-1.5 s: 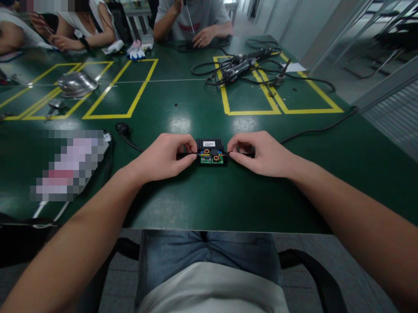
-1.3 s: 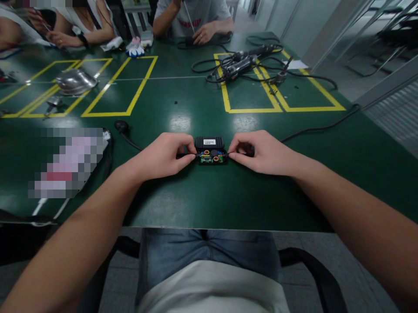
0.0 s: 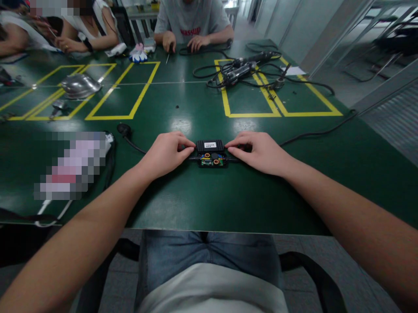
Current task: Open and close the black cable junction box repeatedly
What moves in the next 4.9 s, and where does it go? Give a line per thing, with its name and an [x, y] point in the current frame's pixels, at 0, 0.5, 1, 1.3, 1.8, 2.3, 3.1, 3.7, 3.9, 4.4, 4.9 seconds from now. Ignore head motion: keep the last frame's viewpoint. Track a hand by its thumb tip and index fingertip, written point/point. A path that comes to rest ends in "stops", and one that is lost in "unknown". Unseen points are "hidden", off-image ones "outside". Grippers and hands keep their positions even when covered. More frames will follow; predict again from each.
black junction box lid with white label: [210, 145] [211, 136] [213, 144] [213, 148] [213, 156] stops
left hand: [192, 149]/[195, 149] [192, 145]/[197, 138] [197, 149]/[196, 142] [196, 151]/[199, 143] [196, 156]/[200, 153] [201, 167]/[208, 152] stops
right hand: [227, 150]/[221, 152] [229, 143]/[223, 145] [226, 147]/[227, 150] [227, 153]/[230, 157] [228, 158]/[232, 160] [222, 166]/[216, 153] [221, 166]/[217, 155] [221, 168]/[219, 157] stops

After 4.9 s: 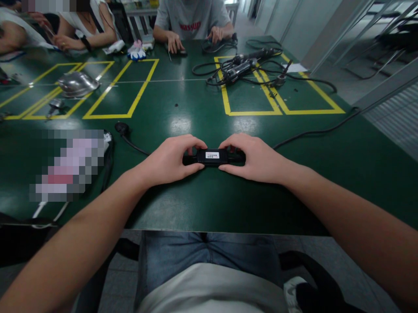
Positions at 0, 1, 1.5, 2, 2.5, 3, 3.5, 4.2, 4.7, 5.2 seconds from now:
black junction box lid with white label: [212, 156] [198, 135] [200, 133] [200, 133] [200, 133] [200, 133] [200, 133] [200, 132] [207, 134] [214, 155]
left hand: [201, 166]/[205, 152] [186, 145]/[184, 146] [201, 162]/[197, 160] [200, 159]/[197, 159] [194, 157]/[194, 160] [195, 159]/[193, 162] [196, 158]/[195, 160] [193, 143]/[197, 134] [197, 145]/[200, 130] [199, 162]/[209, 151]
right hand: [219, 168]/[218, 155] [227, 159]/[229, 156] [227, 161]/[228, 159] [226, 159]/[230, 159] [231, 158]/[231, 159] [229, 161]/[232, 162] [227, 159]/[228, 161] [227, 160]/[228, 162] [228, 162]/[227, 142] [223, 166]/[220, 155]

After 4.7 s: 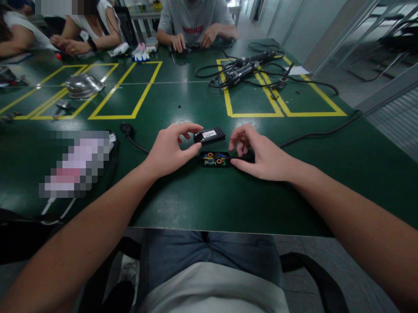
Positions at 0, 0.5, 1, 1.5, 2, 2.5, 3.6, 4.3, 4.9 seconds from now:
black junction box lid with white label: [210, 135] [217, 155] [217, 156] [216, 156] [217, 156] [216, 150] [206, 142] stops
left hand: [199, 146]/[203, 132] [202, 163]/[211, 152] [205, 165]/[212, 152] [206, 165]/[212, 152] [206, 165]/[212, 152] [208, 157]/[210, 148] [203, 159]/[198, 161] [197, 157]/[197, 159] [197, 157]/[194, 160]
right hand: [230, 163]/[229, 144] [225, 167]/[223, 156] [224, 167]/[224, 156] [224, 166]/[224, 156] [224, 167]/[223, 156] [223, 161]/[219, 148] [228, 162]/[232, 159] [233, 160]/[234, 159] [233, 158]/[230, 160]

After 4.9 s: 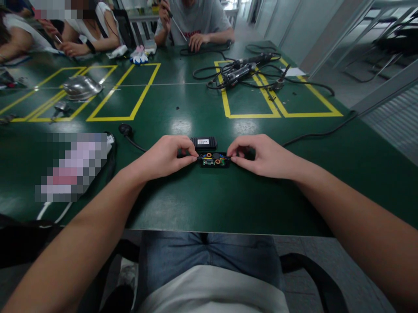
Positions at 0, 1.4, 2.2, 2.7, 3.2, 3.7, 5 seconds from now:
black junction box lid with white label: [204, 143] [204, 143] [215, 155] [214, 157] [214, 157] [214, 156] [215, 153]
left hand: [196, 158]/[193, 161] [193, 148]/[198, 139] [203, 160]/[207, 149] [203, 164]/[208, 153] [203, 167]/[207, 153] [203, 167]/[206, 153] [205, 162]/[217, 149]
right hand: [232, 159]/[229, 160] [231, 163]/[227, 156] [235, 163]/[222, 150] [225, 167]/[224, 157] [223, 168]/[225, 158] [221, 168]/[224, 157] [217, 167]/[210, 149]

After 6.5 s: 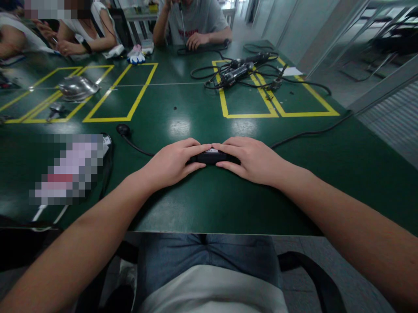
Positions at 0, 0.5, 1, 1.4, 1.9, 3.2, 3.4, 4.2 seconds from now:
black junction box lid with white label: [212, 152] [212, 154] [211, 156] [212, 155] [212, 154] [203, 144] stops
left hand: [203, 164]/[214, 147] [205, 166]/[213, 149] [203, 164]/[211, 152] [204, 161]/[211, 152] [205, 160]/[210, 151] [193, 150]/[196, 139] [194, 150]/[196, 141] [193, 150]/[197, 143]
right hand: [216, 164]/[208, 148] [215, 167]/[208, 150] [215, 166]/[211, 153] [216, 164]/[211, 153] [216, 162]/[212, 153] [222, 155]/[214, 143] stops

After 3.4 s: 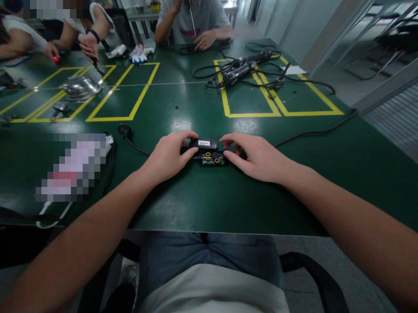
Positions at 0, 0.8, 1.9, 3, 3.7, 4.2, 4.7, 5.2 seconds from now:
left hand: [196, 149]/[198, 140] [195, 149]/[199, 142] [199, 160]/[196, 159] [195, 159]/[197, 160] [197, 159]/[195, 164] [188, 145]/[189, 149] [185, 148]/[190, 149] [189, 149]/[193, 137]
right hand: [223, 154]/[217, 145] [222, 156]/[217, 148] [228, 160]/[229, 158] [231, 159]/[229, 158] [229, 158]/[230, 162] [226, 153]/[223, 150] [220, 161]/[212, 151] [220, 157]/[214, 148]

